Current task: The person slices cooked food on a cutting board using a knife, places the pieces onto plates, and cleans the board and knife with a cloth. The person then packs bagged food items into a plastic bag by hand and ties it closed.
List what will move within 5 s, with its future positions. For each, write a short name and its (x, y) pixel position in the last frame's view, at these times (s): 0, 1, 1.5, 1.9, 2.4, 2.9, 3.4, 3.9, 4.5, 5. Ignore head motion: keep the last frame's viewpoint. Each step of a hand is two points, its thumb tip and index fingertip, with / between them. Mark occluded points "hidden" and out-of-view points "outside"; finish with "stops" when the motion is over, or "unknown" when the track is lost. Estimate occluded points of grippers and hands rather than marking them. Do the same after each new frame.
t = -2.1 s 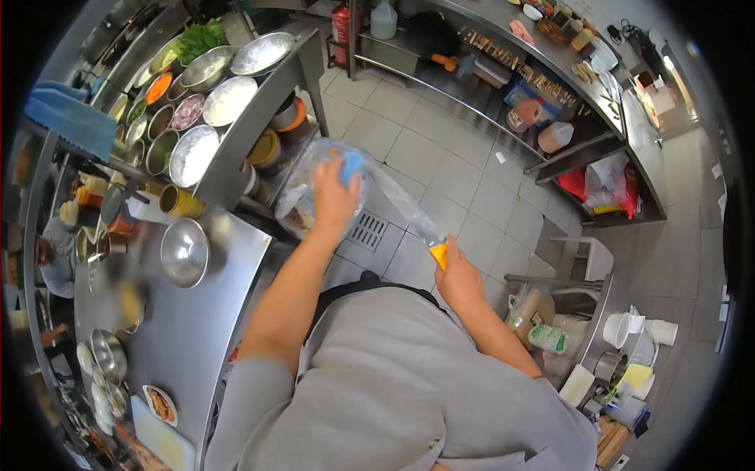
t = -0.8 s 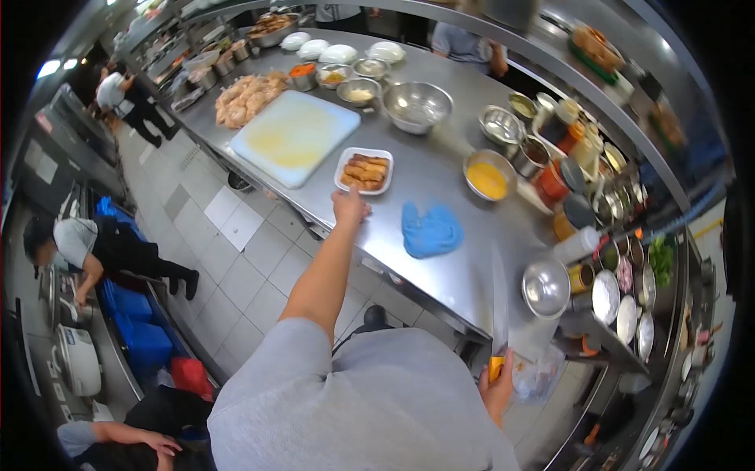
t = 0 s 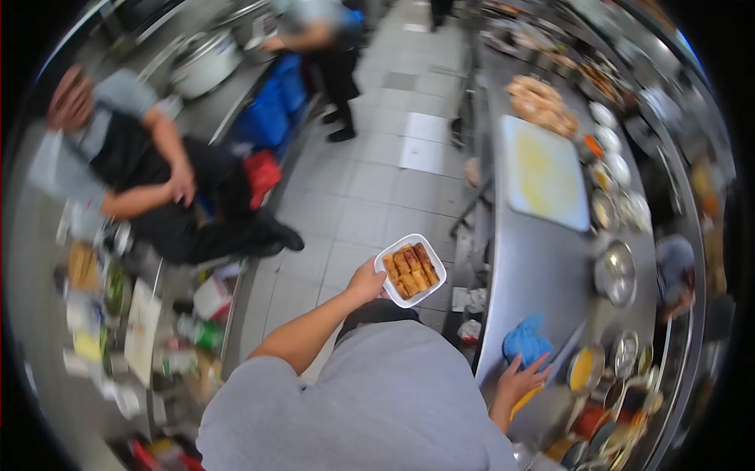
blue cleaning cloth: (526, 343) (535, 331) (510, 357) (500, 364) (558, 277) (511, 232) (465, 170) (571, 148) (580, 156) (520, 151)
white tray of fried rolls: (410, 270) (164, 324) (140, 264) (138, 262) hidden hidden hidden hidden hidden hidden
left hand: (384, 272)/(388, 261) (177, 335)/(176, 328) (147, 267)/(150, 261) (149, 262)/(153, 260) (266, 301)/(267, 293) (299, 259)/(298, 255) (476, 155)/(479, 163) (572, 142)/(574, 139) (576, 141)/(583, 144) (515, 141)/(526, 145)
right hand: (523, 354)/(550, 351) (509, 324)/(521, 315) (487, 352)/(496, 346) (474, 352)/(493, 348) (557, 262)/(566, 260) (505, 218)/(518, 213) (505, 215)/(525, 204) (533, 258)/(551, 272) unknown

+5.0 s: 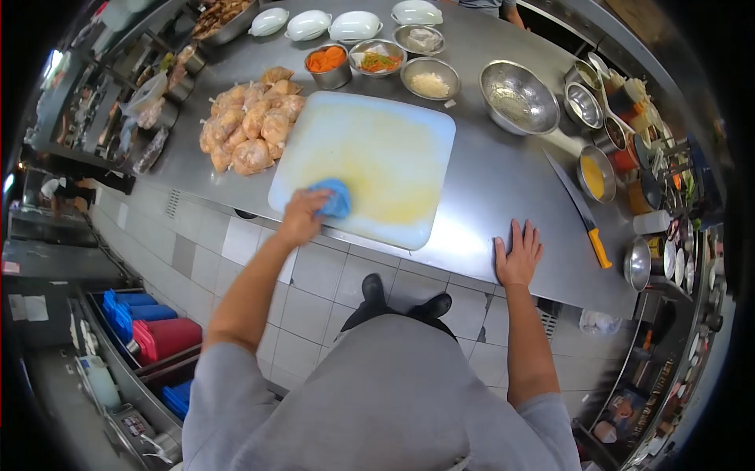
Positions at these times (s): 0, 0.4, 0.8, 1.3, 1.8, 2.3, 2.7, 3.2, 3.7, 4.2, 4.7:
blue cleaning cloth: (330, 198) (449, 238) (323, 111) (451, 236) (529, 226) (326, 238) (286, 352) (212, 319) (131, 195) (183, 128) (230, 65)
left hand: (323, 216)/(333, 200) (429, 238)/(444, 226) (318, 123)/(320, 113) (435, 243)/(454, 232) (537, 238)/(549, 232) (324, 254)/(330, 243) (278, 339)/(272, 340) (206, 316)/(212, 323) (120, 170)/(121, 174) (192, 114)/(186, 107) (249, 50)/(244, 41)
right hand: (499, 239)/(517, 219) (502, 240)/(517, 223) (502, 238)/(517, 222) (517, 242)/(531, 226) (543, 251)/(563, 239) (551, 314)/(567, 304) (446, 327)/(456, 314) (403, 294)/(412, 289) (349, 278)/(356, 281) (309, 272)/(316, 273) (209, 321)/(211, 325)

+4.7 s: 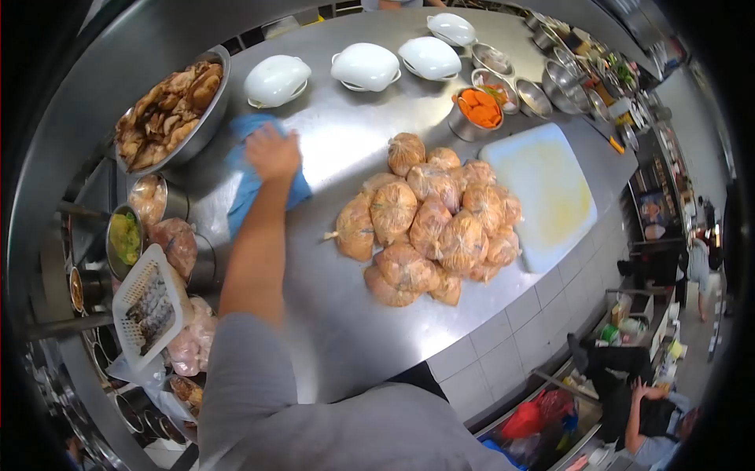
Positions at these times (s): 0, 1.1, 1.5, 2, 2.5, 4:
blue cleaning cloth: (264, 171) (417, 346) (423, 346) (421, 343) (440, 318) (427, 325)
left hand: (293, 130)/(265, 121) (465, 338)/(471, 326) (469, 339)/(474, 324) (470, 339)/(475, 327) (469, 316)/(475, 304) (468, 315)/(473, 304)
right hand: (461, 429)/(460, 430) (432, 452)/(436, 448) (466, 431)/(467, 428) (427, 440)/(429, 437) (461, 436)/(463, 433) (453, 431)/(454, 429)

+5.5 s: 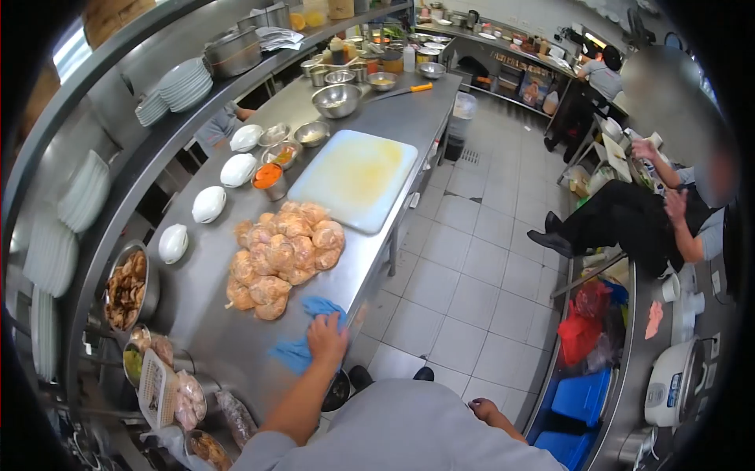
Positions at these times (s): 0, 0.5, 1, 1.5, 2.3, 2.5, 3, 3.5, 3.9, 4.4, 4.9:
blue cleaning cloth: (308, 336) (460, 320) (440, 261) (423, 163) (456, 82) (452, 78) (441, 122) (424, 185) (424, 259) (304, 250) (313, 126)
left hand: (340, 321)/(333, 306) (474, 295)/(470, 293) (386, 256)/(379, 256) (408, 148)/(403, 144) (388, 136)/(387, 141) (389, 136)/(386, 141) (461, 240)/(462, 250) (533, 262)/(534, 260) (592, 330)/(580, 344) (524, 304)/(525, 308) (460, 382)/(460, 385)
right hand: (467, 398)/(473, 397) (476, 313)/(480, 294) (449, 234)/(447, 233) (414, 142)/(429, 141) (453, 88)/(455, 88) (446, 79)/(446, 79) (433, 116)/(429, 116) (446, 172)/(442, 179) (453, 222)/(444, 233) (345, 188)/(309, 169) (313, 113)/(310, 92)

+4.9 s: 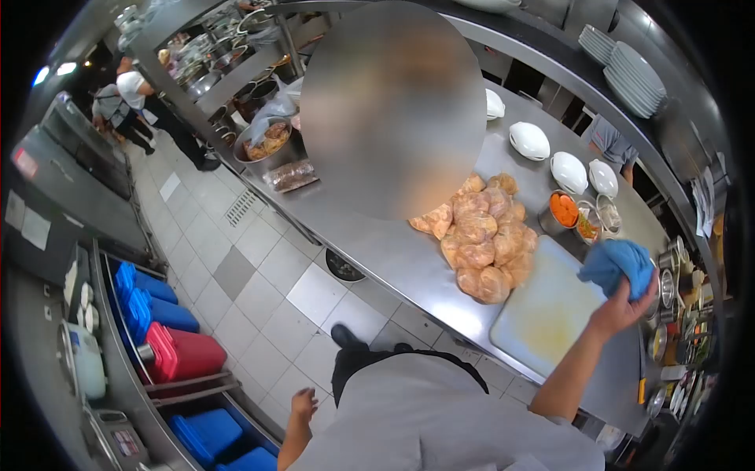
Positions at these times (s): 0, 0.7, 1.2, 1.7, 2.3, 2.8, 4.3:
blue cleaning cloth: (617, 267) (523, 177) (386, 121) stops
large clear plastic bag: (277, 108) (256, 83) (252, 89) (320, 250) (362, 308) (390, 315) (323, 154)
pair of bagged chicken portions: hidden hidden (475, 268) (475, 268) (475, 268) (475, 268) (467, 238)
left hand: (312, 387)/(311, 386) (261, 110)/(251, 98) (243, 94)/(243, 93) (293, 188)/(332, 175) (378, 267)/(370, 267) (396, 264)/(390, 267) (319, 195)/(308, 158)
right hand: (630, 272)/(654, 265) (515, 135)/(514, 127) (334, 283)/(357, 275) (348, 260)/(365, 252) (403, 360)/(416, 368) (423, 357)/(427, 354) (450, 234)/(472, 222)

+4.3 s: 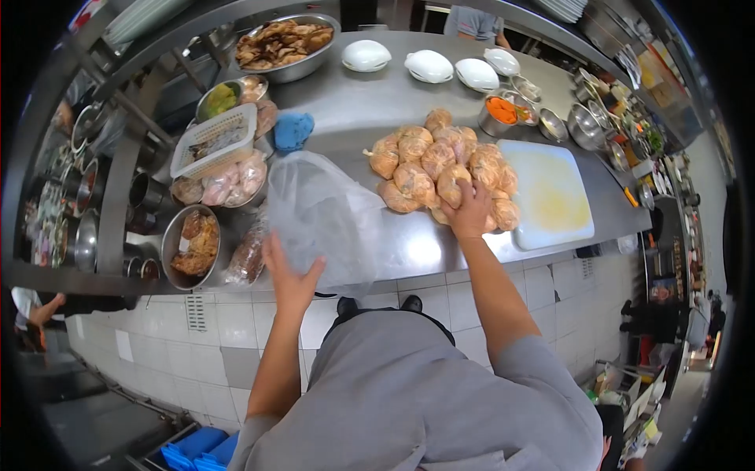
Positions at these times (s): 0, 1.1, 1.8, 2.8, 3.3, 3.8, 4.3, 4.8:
large clear plastic bag: (321, 218) (353, 228) (350, 228) (351, 241) (346, 236) (355, 232) (348, 239) (351, 232)
pair of bagged chicken portions: (458, 188) (362, 230) stops
pair of bagged chicken portions: (493, 213) (490, 215) (422, 223) (340, 250) (340, 250) hidden hidden hidden
pair of bagged chicken portions: hidden hidden (497, 195) (464, 215) (377, 226) (317, 251) stops
pair of bagged chicken portions: (493, 168) (493, 168) (493, 168) (493, 168) (493, 168) (493, 165) (495, 167) (378, 210)
left hand: (313, 256)/(272, 229) (301, 246)/(260, 231) (298, 246)/(296, 237) (290, 264)/(283, 251) (284, 250)/(280, 234) (277, 266)/(269, 248) (277, 279)/(268, 265) (276, 258)/(269, 239)
right hand: (446, 196)/(460, 174) (478, 221)/(489, 199) (424, 216)/(410, 200) (461, 225)/(476, 206) (385, 248)/(377, 211) (473, 172)/(497, 149) (491, 173)/(493, 167) (382, 233)/(378, 206)

